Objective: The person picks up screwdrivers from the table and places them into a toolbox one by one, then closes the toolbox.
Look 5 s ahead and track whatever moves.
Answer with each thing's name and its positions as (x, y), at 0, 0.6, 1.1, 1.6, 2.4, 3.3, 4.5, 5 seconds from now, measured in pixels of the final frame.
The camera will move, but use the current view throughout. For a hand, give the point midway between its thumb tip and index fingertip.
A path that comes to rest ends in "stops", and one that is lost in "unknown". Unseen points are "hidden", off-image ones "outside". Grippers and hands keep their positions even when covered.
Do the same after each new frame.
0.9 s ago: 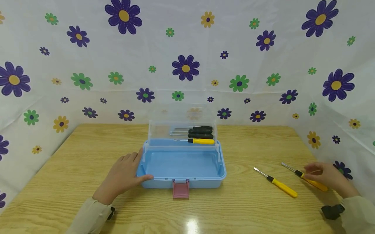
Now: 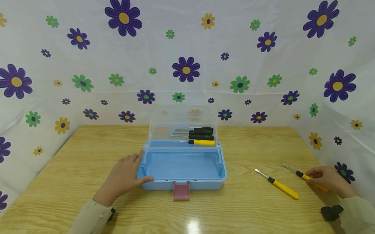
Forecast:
yellow-handled screwdriver: (305, 177) (305, 177) (305, 177) (302, 172) (294, 157) (275, 137) (241, 124) (226, 122)
right hand: (292, 174) (293, 176) (297, 179) (294, 172) (286, 158) (268, 138) (238, 126) (224, 124)

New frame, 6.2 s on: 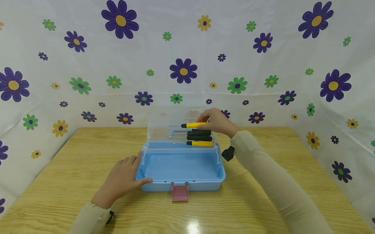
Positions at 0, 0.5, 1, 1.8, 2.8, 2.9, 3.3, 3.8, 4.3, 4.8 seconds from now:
yellow-handled screwdriver: (190, 125) (179, 130) (172, 134) (171, 137) stops
right hand: (191, 125) (179, 130) (172, 134) (172, 136) (172, 135) (173, 134) (176, 132) (188, 130) (208, 127) (225, 132)

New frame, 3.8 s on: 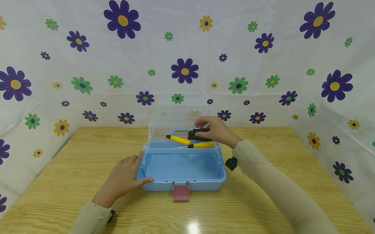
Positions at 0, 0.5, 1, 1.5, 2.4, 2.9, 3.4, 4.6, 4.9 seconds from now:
yellow-handled flathead screwdriver: (287, 189) (287, 189) (287, 189) (287, 189) (287, 189) (287, 189) (274, 181) (272, 176) (273, 177)
right hand: (189, 129) (209, 127) (226, 132) (237, 142) (252, 162) (256, 174) (256, 178) (266, 179) (269, 179)

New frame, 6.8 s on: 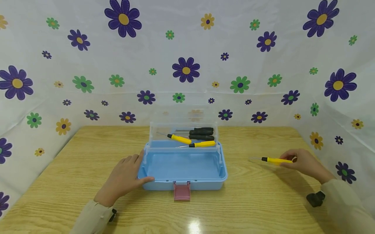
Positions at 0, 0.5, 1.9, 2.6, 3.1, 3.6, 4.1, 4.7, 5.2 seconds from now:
yellow-handled flathead screwdriver: (272, 160) (270, 151) (242, 131) (221, 128) (205, 127) (192, 129) (181, 133) (175, 135) (172, 137)
right hand: (268, 160) (267, 151) (241, 133) (221, 129) (206, 127) (193, 129) (183, 132) (176, 134) (173, 137)

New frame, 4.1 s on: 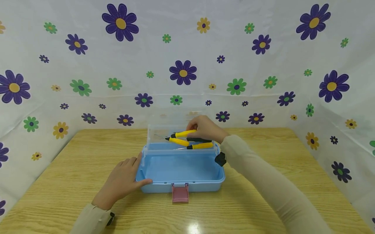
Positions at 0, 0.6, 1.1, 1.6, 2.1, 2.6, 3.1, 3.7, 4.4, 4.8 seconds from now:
yellow-handled flathead screwdriver: (179, 135) (173, 137) (170, 139) (170, 142) (171, 147) stops
left hand: (144, 163) (144, 164) (144, 164) (144, 164) (144, 164) (144, 164) (144, 164) (142, 155) (137, 130) (140, 130)
right hand: (181, 134) (174, 136) (171, 139) (172, 142) (172, 141) (174, 138) (185, 130) (205, 120) (212, 123) (210, 128)

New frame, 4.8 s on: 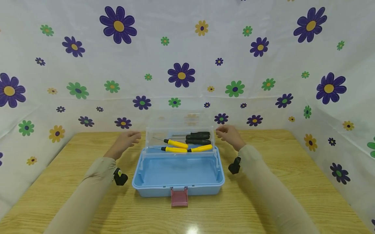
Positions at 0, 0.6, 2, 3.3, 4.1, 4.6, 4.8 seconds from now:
blue toolbox with clear lid: (180, 164) (180, 164) (180, 164) (180, 164) (180, 160) (181, 157) (180, 156)
left hand: (138, 132) (145, 137) (145, 137) (144, 133) (144, 129) (143, 126) (143, 124)
right hand: (208, 130) (205, 135) (205, 135) (207, 130) (207, 126) (208, 124) (208, 123)

